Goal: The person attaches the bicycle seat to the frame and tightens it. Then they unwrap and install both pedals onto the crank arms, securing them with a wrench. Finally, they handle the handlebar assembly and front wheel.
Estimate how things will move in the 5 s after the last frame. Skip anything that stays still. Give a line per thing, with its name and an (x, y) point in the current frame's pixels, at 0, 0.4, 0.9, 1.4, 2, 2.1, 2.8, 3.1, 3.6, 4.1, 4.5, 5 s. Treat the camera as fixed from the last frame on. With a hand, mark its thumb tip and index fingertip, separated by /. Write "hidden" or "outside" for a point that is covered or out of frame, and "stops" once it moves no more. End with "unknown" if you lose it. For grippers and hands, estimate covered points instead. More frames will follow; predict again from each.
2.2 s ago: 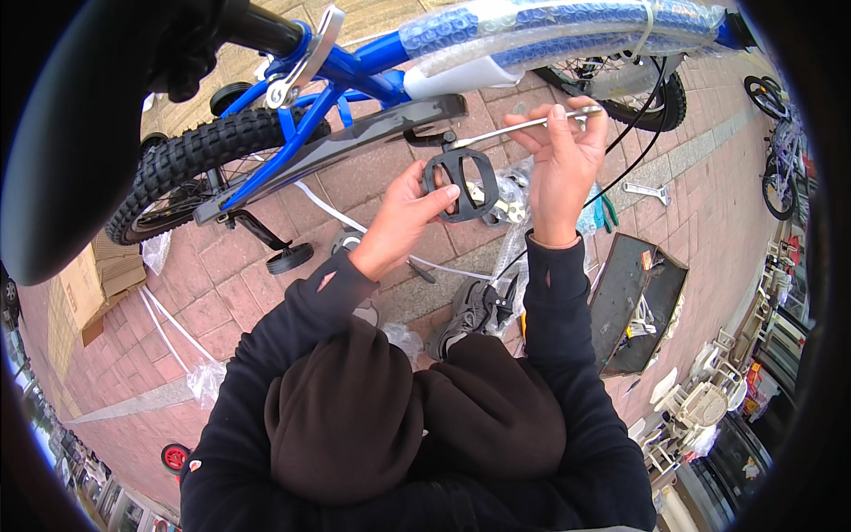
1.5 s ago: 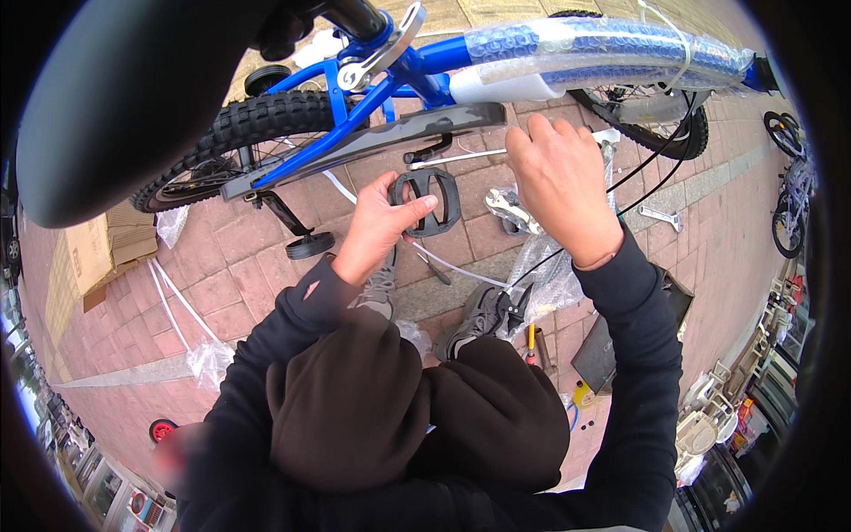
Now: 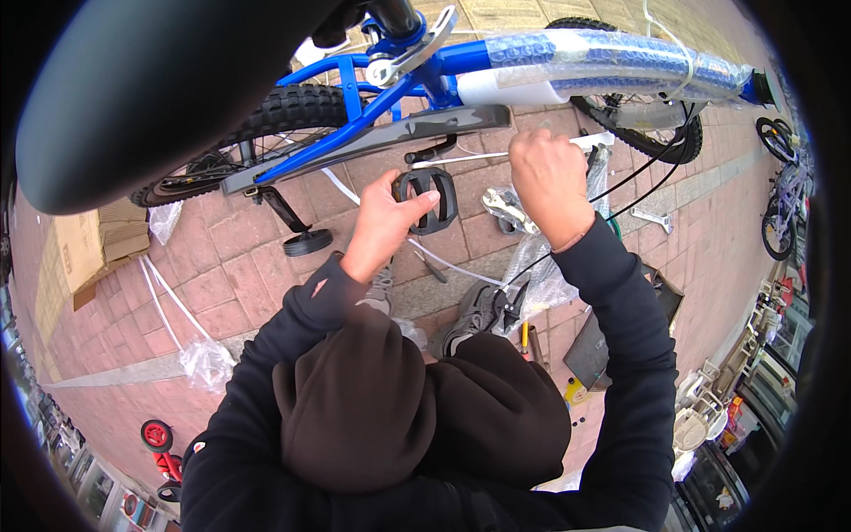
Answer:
silver wrench: (485, 156) (459, 166) (447, 161) (475, 157) (435, 165) (434, 167) (420, 174) (420, 173) (426, 165) (454, 171) (519, 202) (528, 196)
black bicycle pedal: (425, 199) (430, 198) (421, 200) (420, 200) (398, 199) (397, 199) (396, 200) (396, 200) (399, 194) (403, 193) (425, 184) (425, 185)
left hand: (439, 195)/(422, 194) (438, 197)/(421, 198) (430, 193)/(413, 192) (429, 193)/(414, 192) (404, 194)/(392, 190) (403, 194)/(392, 190) (402, 196)/(393, 195) (401, 194)/(392, 192) (403, 188)/(399, 187) (411, 185)/(402, 184) (428, 178)/(420, 178) (436, 228)/(433, 242)
right hand: (529, 154)/(532, 155) (466, 157)/(474, 163) (449, 159)/(452, 158) (505, 158)/(507, 162) (465, 162)/(468, 165) (458, 162)/(465, 165) (439, 171)/(435, 172) (437, 170)/(434, 169) (457, 166)/(462, 166) (489, 166)/(495, 169) (509, 223)/(508, 232) (525, 210)/(521, 207)

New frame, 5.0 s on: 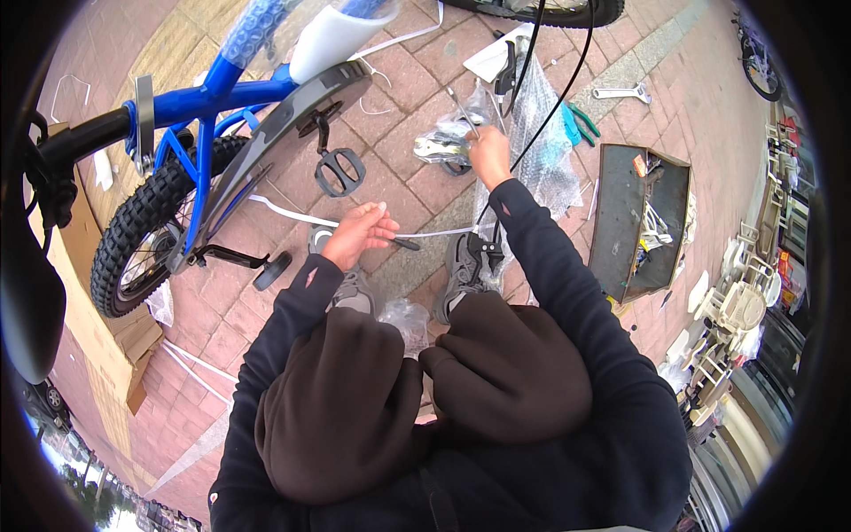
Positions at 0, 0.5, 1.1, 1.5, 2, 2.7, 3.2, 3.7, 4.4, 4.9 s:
blue children's bicycle: (259, 93) (259, 93) (259, 93) (259, 93) (259, 119) (370, 260) (392, 230) stops
silver wrench: (469, 125) (439, 153) (430, 179) (406, 148) hidden (584, 390) (416, 57) (538, 48) (451, 111) (466, 80)
black bicycle pedal: (456, 162) (437, 183) (408, 216) (351, 206) (208, 404) (210, 113) (413, 24) (390, 28) (395, 30) (385, 40)
left hand: (379, 204)/(385, 217) (382, 204)/(386, 210) (383, 184)/(388, 189) (321, 209)/(335, 197) (184, 415)/(183, 393) (120, 165)/(125, 93) (380, 71)/(396, 30) (375, 44)/(361, 35) (376, 51)/(368, 33) (362, 59)/(358, 44)
right hand: (472, 141)/(468, 140) (448, 172)/(459, 177) (430, 207)/(427, 218) (402, 184)/(394, 180) unknown

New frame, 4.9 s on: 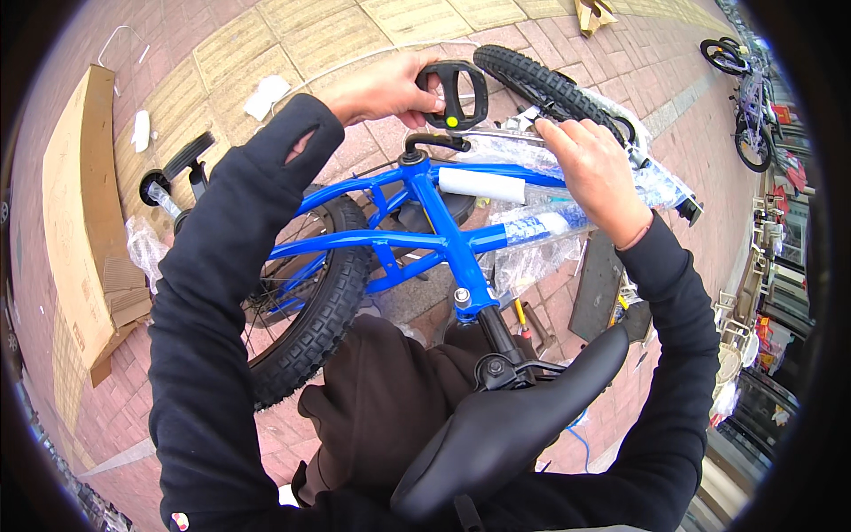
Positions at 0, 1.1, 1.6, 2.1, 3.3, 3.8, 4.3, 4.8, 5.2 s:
silver wrench: (512, 136) hidden (486, 157) (465, 154) (469, 162) (486, 146) (365, 129) (499, 132) (375, 117)
black bicycle pedal: (452, 96) (440, 99) (440, 101) (441, 100) (432, 103) (434, 103) (328, 109) (466, 87) (351, 92)
left hand: (443, 105)/(440, 93) (433, 111)/(436, 96) (433, 112)/(430, 99) (431, 112)/(435, 98) (423, 116)/(426, 101) (423, 117)/(415, 103) (325, 117)/(322, 111) (489, 97)/(473, 98) (365, 84)/(366, 89)
right hand: (563, 151)/(547, 127) (478, 101)/(469, 95) (541, 199)/(528, 165) (496, 196)/(492, 165) (523, 208)/(517, 182) (533, 158)/(521, 133) (392, 127)/(393, 128) (526, 140)/(522, 138) (408, 127)/(412, 129)

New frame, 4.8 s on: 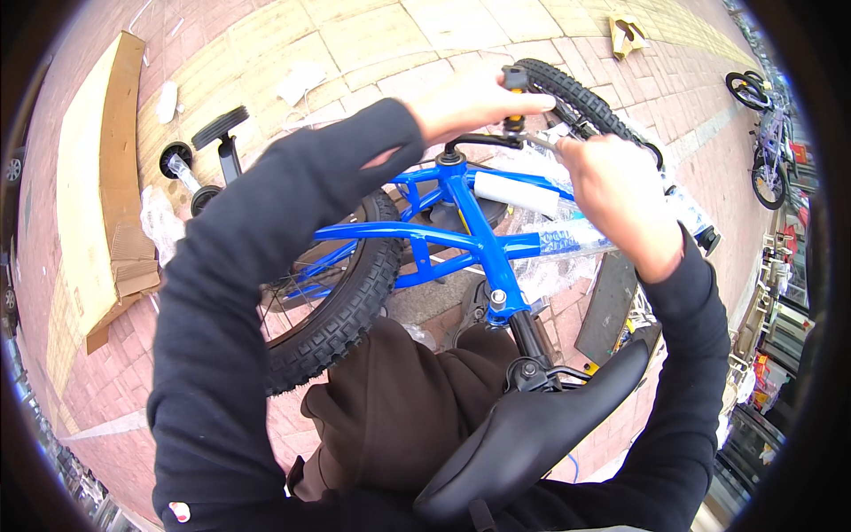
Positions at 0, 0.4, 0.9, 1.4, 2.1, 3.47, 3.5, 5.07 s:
silver wrench: (543, 144) (417, 114) (548, 131) (497, 161) (398, 116) (454, 107) (456, 107) (499, 143)
black bicycle pedal: (513, 96) (393, 86) (512, 88) (446, 110) (367, 97) (441, 77) (442, 76) (494, 102)
left hand: (536, 108)/(517, 107) (409, 80)/(408, 86) (461, 117)/(465, 128) (425, 115)/(441, 113) (366, 168)/(368, 153) (455, 68)/(437, 51) (457, 70)/(441, 52) (317, 51)/(315, 46)
right hand: (568, 154)/(564, 152) (450, 128)/(453, 130) (574, 145)/(575, 140) (536, 175)/(532, 168) (421, 107)/(423, 104) (470, 129)/(471, 131) (470, 130)/(473, 132) (556, 134)/(546, 120)

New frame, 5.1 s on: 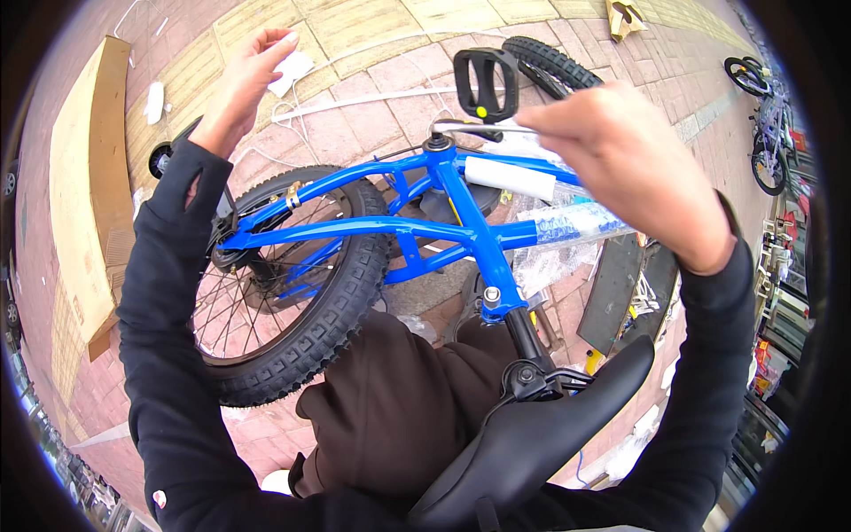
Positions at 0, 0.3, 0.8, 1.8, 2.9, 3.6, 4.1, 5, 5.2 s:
silver wrench: (492, 129) (522, 177) (527, 136) (465, 146) (499, 151) (495, 149) (480, 154) (446, 166) (431, 172)
black bicycle pedal: (485, 85) (475, 87) (475, 87) (416, 101) (469, 89) (461, 92) (425, 101) stops
left hand: (296, 41)/(295, 36) (356, 59)/(360, 57) (387, 91)/(391, 87) (270, 23)/(281, 19) (318, 35)/(331, 34) (465, 98)/(463, 90) (423, 104)/(431, 93) stops
right hand: (553, 118)/(542, 103) (579, 187)/(563, 171) (581, 158)/(565, 135) (515, 154)/(498, 138) (569, 166)/(548, 146) (557, 199)/(539, 158) (470, 104)/(449, 95) (484, 241)/(478, 196) (427, 231)/(426, 189)

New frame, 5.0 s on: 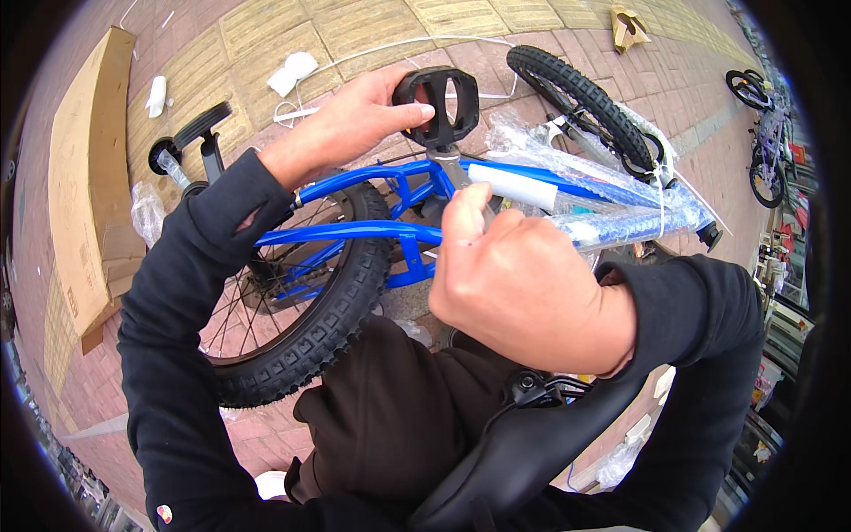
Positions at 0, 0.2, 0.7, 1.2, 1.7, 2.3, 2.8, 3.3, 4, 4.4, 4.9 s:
silver wrench: (455, 174) (439, 179) (483, 134) (523, 106) (456, 173) (500, 158) (529, 149) (441, 177) (499, 153) (522, 144) (477, 162)
left hand: (433, 113)/(439, 99) (433, 114)/(436, 101) (432, 116)/(435, 107) (427, 117)/(434, 103) (431, 113)/(433, 105) (431, 115)/(437, 102) (429, 114)/(436, 102) (427, 115)/(430, 106) (434, 115)/(439, 102) (419, 116)/(426, 104) (418, 117)/(422, 108)
right hand: (489, 250)/(486, 205) (433, 238)/(433, 196) (511, 132)/(508, 123) (549, 118)/(548, 114) (484, 228)/(478, 195) (452, 113)/(445, 108) (587, 186)/(573, 166) (432, 246)/(443, 210) (456, 108)/(447, 105) (578, 141)/(574, 135) (551, 189)/(542, 168)

